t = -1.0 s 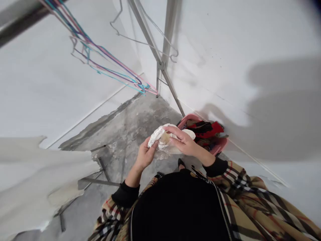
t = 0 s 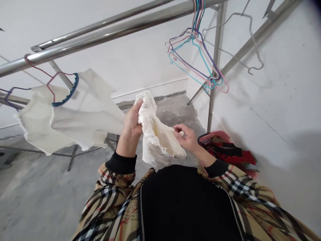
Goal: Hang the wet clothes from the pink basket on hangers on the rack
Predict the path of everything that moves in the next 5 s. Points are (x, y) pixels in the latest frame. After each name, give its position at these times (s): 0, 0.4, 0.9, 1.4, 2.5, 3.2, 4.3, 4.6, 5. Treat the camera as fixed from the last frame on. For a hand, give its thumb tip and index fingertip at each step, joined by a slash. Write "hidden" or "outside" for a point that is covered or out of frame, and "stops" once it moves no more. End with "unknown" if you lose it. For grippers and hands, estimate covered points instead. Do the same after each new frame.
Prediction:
white lace top: (157, 135) (158, 130) (165, 136) (161, 131) (140, 154) (148, 155) (137, 146) (139, 148) (136, 152)
pale pink wire hanger: hidden hidden hidden hidden (193, 51) (167, 46) (150, 139) stops
left hand: (144, 99)/(145, 99) (151, 101)/(149, 101) (157, 138)/(150, 128) (150, 139)/(148, 129) (136, 136)/(136, 136) (141, 139)/(139, 142) (136, 135)/(138, 132) (132, 137)/(135, 134) (128, 140)/(135, 138)
right hand: (174, 131)/(171, 128) (159, 139)/(157, 147) (163, 122)/(156, 126) (154, 130)/(149, 126) (215, 74)/(217, 71) (201, 63)/(197, 71) (183, 147)/(179, 149) (179, 146)/(175, 146) (181, 138)/(178, 138)

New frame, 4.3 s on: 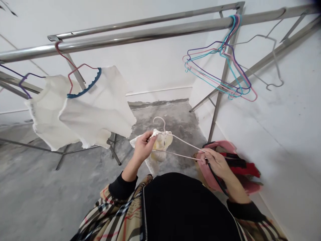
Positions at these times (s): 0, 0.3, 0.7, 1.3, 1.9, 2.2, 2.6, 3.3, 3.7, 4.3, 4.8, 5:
white lace top: (156, 149) (157, 150) (152, 154) (156, 154) (156, 151) (161, 152) (164, 153) (178, 154) (180, 154) (177, 152) (171, 157) (168, 157)
pale pink wire hanger: (168, 142) (167, 142) (167, 142) (159, 142) (154, 136) (164, 140) (160, 140) (180, 139) (187, 140) (174, 141) (164, 145) (158, 139)
left hand: (157, 136)/(158, 134) (152, 138)/(155, 136) (151, 141)/(158, 140) (144, 142)/(151, 141) (143, 138)/(148, 137) (149, 142)/(154, 142) (150, 141)/(153, 140) (155, 144)/(156, 136) (144, 139)/(146, 138) (156, 137)/(158, 133) (158, 136)/(162, 138) (150, 130)/(154, 131)
right hand: (205, 154)/(199, 155) (199, 153)/(192, 152) (196, 145)/(191, 144) (189, 147)/(188, 141) (198, 146)/(196, 135) unknown

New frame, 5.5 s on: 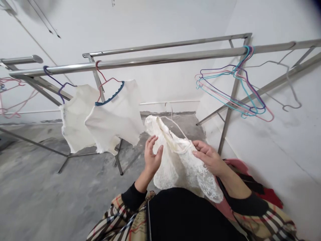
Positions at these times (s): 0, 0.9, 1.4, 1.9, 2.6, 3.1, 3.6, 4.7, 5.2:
white lace top: (180, 161) (142, 123) (143, 113) stops
pale pink wire hanger: (172, 129) (143, 84) hidden hidden hidden hidden hidden (146, 81) (146, 81)
red patterned top: (256, 189) (256, 189) (256, 189) (261, 181) (275, 166) (267, 170) (272, 164) (227, 151) (218, 155)
left hand: (161, 146)/(157, 138) (154, 161)/(155, 157) (177, 161)/(176, 158) (215, 168)/(207, 166) (222, 170)/(215, 169) (239, 171)/(241, 176) (251, 179)/(242, 178) (212, 147)/(208, 148) (197, 147)/(194, 148)
right hand: (192, 151)/(188, 149) (145, 113)/(144, 110) (214, 174)/(213, 175) (261, 193)/(263, 192) (268, 176)/(267, 181) (266, 195)/(264, 197) (248, 159)/(239, 161) (212, 148)/(208, 142) (228, 140)/(222, 137)

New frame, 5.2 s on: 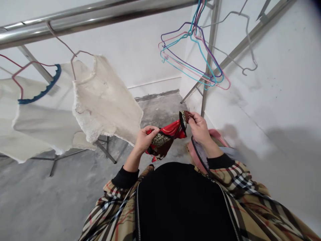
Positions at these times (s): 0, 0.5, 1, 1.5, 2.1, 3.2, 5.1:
red patterned top: (167, 137) (168, 138) (172, 136) (159, 146) (172, 143) (141, 159) (146, 139)
left hand: (159, 130)/(158, 131) (152, 130)/(151, 129) (153, 126)/(152, 122) (163, 132)/(162, 126) (154, 140)/(156, 136) (148, 143)/(147, 141) (143, 127)/(144, 126)
right hand: (187, 118)/(184, 115) (188, 108)/(184, 108) (191, 110)/(188, 108) (165, 133)/(164, 134) (180, 129)/(184, 137) (208, 86)/(212, 77) unknown

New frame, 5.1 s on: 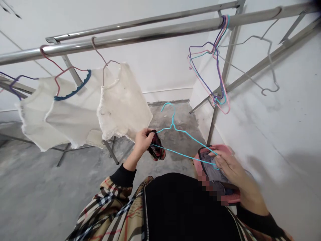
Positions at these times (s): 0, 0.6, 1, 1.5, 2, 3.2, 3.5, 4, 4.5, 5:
red patterned top: (156, 147) (157, 148) (156, 152) (160, 154) (166, 158) (171, 158) (172, 160) (179, 157) (179, 152) (177, 150)
turquoise wire hanger: hidden (174, 139) (171, 140) (170, 133) (170, 142) (167, 147) (169, 150) (186, 141) (183, 138) (184, 137)
left hand: (154, 133)/(154, 132) (149, 132)/(150, 131) (155, 132)/(159, 128) (162, 136)/(165, 131) (164, 143)/(166, 139) (162, 148)/(164, 147) (165, 151)/(167, 149) (149, 144)/(151, 142) (151, 140)/(151, 138) (147, 137)/(148, 137)

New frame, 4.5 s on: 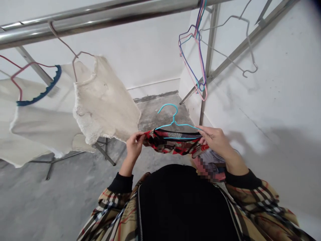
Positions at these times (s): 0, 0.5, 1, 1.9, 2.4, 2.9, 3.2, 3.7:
red patterned top: (173, 143) (171, 141) (174, 144) (171, 144) (165, 125) (141, 103) (139, 99) (146, 104)
turquoise wire hanger: (175, 129) (176, 128) (173, 130) (166, 128) (153, 72) (121, 63) (122, 56) hidden
left hand: (144, 135)/(143, 134) (139, 133)/(140, 133) (148, 136)/(147, 132) (138, 133)/(139, 128) (147, 144)/(146, 138) (153, 149)/(153, 144) (163, 148)/(162, 144) (185, 147)/(183, 146)
right hand: (198, 131)/(192, 129) (200, 131)/(194, 128) (197, 132)/(191, 130) (203, 133)/(198, 137) (187, 93)/(181, 94) (139, 92)/(138, 92) (152, 117)/(152, 110) (214, 152)/(215, 155)

